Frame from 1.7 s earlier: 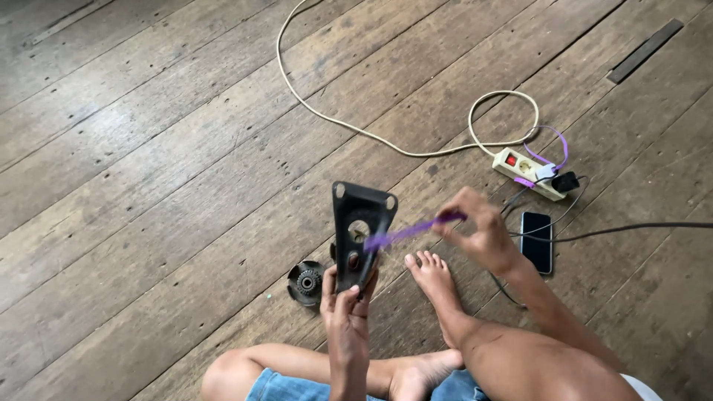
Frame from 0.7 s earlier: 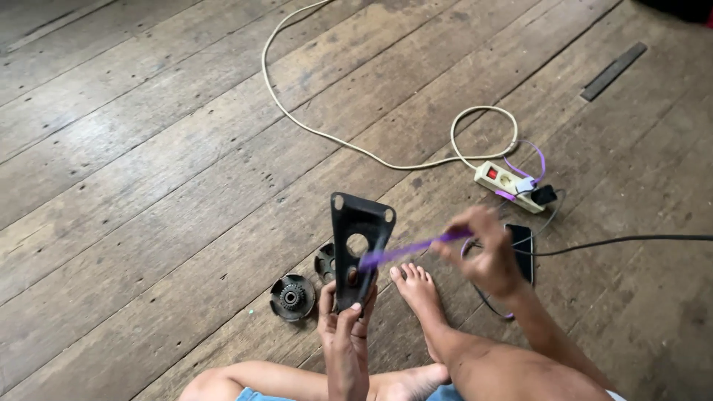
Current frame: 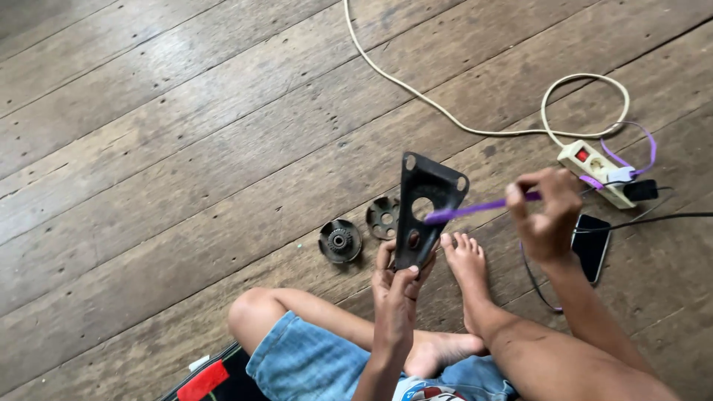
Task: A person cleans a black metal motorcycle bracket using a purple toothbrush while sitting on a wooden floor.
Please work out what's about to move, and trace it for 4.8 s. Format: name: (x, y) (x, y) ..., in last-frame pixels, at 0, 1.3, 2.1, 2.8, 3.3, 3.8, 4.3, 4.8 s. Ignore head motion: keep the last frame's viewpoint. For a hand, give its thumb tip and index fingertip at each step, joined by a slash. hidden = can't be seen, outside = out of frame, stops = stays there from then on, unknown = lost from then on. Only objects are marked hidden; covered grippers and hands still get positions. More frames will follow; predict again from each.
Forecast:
left hand: (413, 271)/(403, 242) (416, 301)/(424, 276) (415, 306)/(423, 282) (405, 304)/(412, 281) (394, 307)/(401, 282) (406, 298)/(406, 269) (424, 294)/(419, 264) (422, 298)/(418, 262)
right hand: (520, 181)/(525, 183) (482, 207)/(498, 193) (463, 203)/(471, 195) (471, 193)/(485, 193) (508, 175)/(522, 177) (479, 204)/(491, 203) (497, 192)/(507, 188) (515, 191)/(525, 186)

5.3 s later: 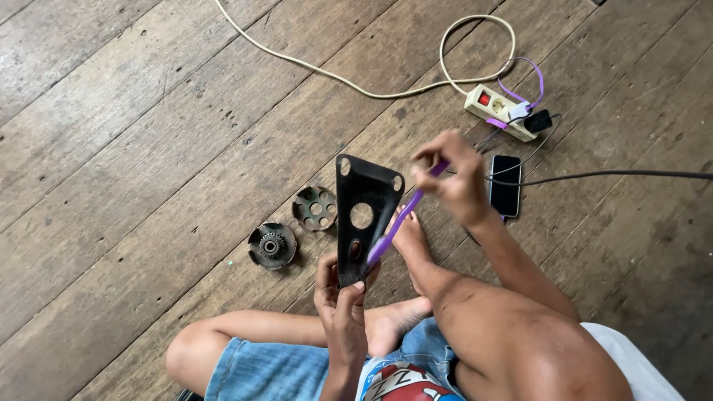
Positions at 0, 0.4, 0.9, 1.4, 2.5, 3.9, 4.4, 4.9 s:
left hand: (358, 290)/(348, 254) (355, 291)/(344, 256) (350, 305)/(339, 268) (347, 322)/(333, 286) (346, 306)/(338, 271) (383, 281)/(371, 236) (374, 288)/(363, 243) (370, 293)/(357, 246)
right hand: (412, 167)/(419, 160) (415, 161)/(422, 153) (421, 173)/(430, 165) (403, 190)/(419, 183) (411, 160)/(425, 155) (473, 196)/(485, 181) (467, 222)/(464, 214) (480, 206)/(478, 196)

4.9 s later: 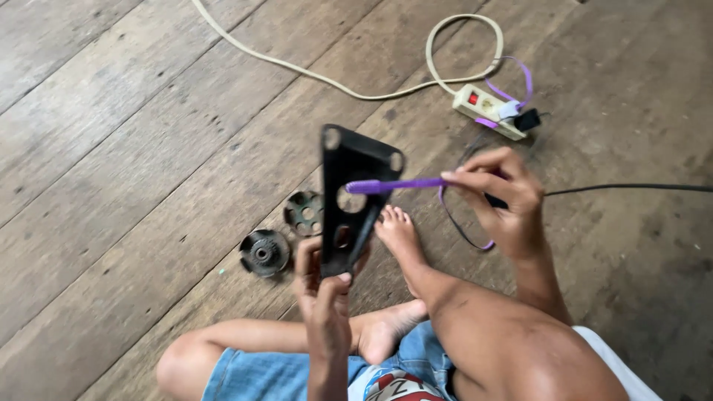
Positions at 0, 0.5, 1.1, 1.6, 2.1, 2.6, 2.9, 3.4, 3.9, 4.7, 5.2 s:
left hand: (344, 284)/(329, 238) (343, 292)/(344, 259) (330, 284)/(317, 253) (329, 290)/(310, 256) (328, 288)/(311, 257) (333, 293)/(317, 261) (327, 285)/(309, 264) (318, 273)/(286, 251) (314, 279)/(289, 255) (312, 284)/(292, 256) (302, 277)/(279, 252)
right hand: (448, 193)/(445, 183) (433, 231)/(423, 219) (418, 239)/(404, 224) (435, 196)/(428, 181) (407, 233)/(395, 222) (411, 215)/(402, 202) (406, 207)/(399, 201) (397, 235)/(388, 225) (407, 217)/(403, 205) (395, 232)/(391, 223) (403, 195)/(398, 186)

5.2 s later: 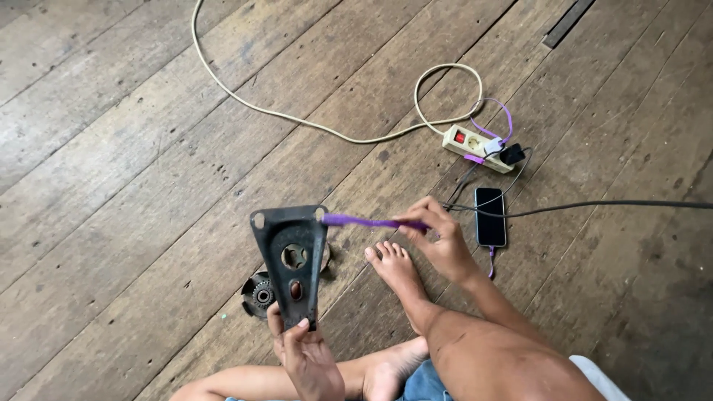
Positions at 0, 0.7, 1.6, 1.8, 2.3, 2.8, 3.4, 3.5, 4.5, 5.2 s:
left hand: (305, 325)/(280, 300) (301, 321)/(276, 299) (313, 327)/(293, 302) (318, 327)/(293, 300) (316, 327)/(290, 299) (323, 306)/(303, 281) (319, 324)/(299, 293) (307, 327)/(291, 297) (313, 334)/(301, 305) (307, 349)/(292, 320)
right hand: (397, 236)/(393, 228) (402, 233)/(396, 223) (402, 238)/(401, 231) (390, 256)/(387, 245) (397, 240)/(394, 230) (379, 264)/(368, 254) (394, 252)/(384, 243) (399, 251)/(389, 242) (378, 280)/(370, 277) (373, 280)/(363, 276)

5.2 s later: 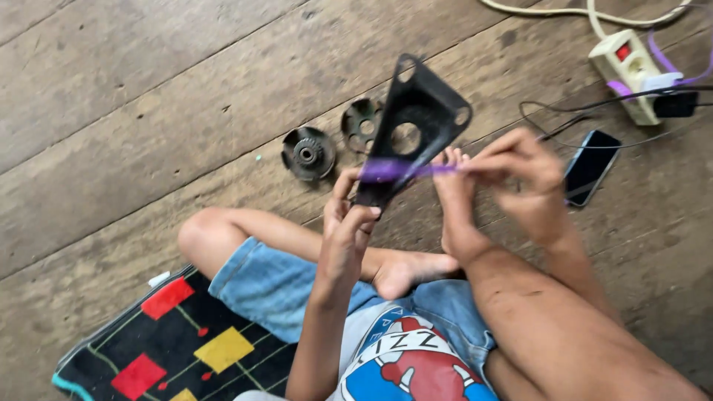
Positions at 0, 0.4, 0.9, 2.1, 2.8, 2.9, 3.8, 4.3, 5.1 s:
left hand: (373, 211)/(367, 175) (371, 216)/(370, 183) (383, 218)/(385, 185) (363, 218)/(352, 184) (380, 222)/(373, 186) (380, 222)/(372, 184) (388, 232)/(376, 192) (388, 216)/(377, 173) (391, 219)/(394, 166)
right hand: (473, 172)/(469, 163) (482, 151)/(487, 141) (472, 191)/(469, 178) (501, 177)/(498, 169) (485, 200)/(482, 181) (492, 193)/(490, 175) (491, 197)/(485, 179) (492, 163)/(476, 153) (522, 129)/(524, 108)

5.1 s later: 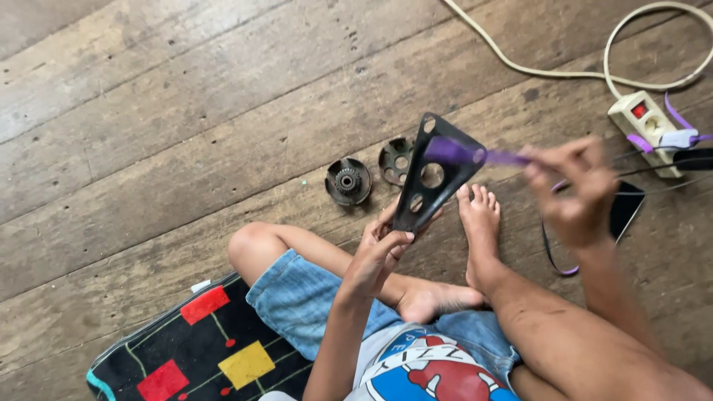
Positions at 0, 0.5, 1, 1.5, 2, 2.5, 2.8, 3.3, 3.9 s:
left hand: (407, 239)/(413, 195) (397, 222)/(393, 183) (416, 219)/(422, 176) (405, 210)/(415, 172) (401, 214)/(418, 189) (390, 214)/(408, 201) (400, 225)/(426, 215) (406, 212)/(429, 199) (391, 212)/(408, 196)
right hand: (525, 170)/(526, 153) (506, 197)/(533, 157) (508, 176)/(532, 136) (485, 192)/(493, 161) (512, 166)/(529, 122) (480, 189)/(490, 159) (551, 137)/(560, 134) (494, 147)/(503, 143) (506, 110)/(520, 103)

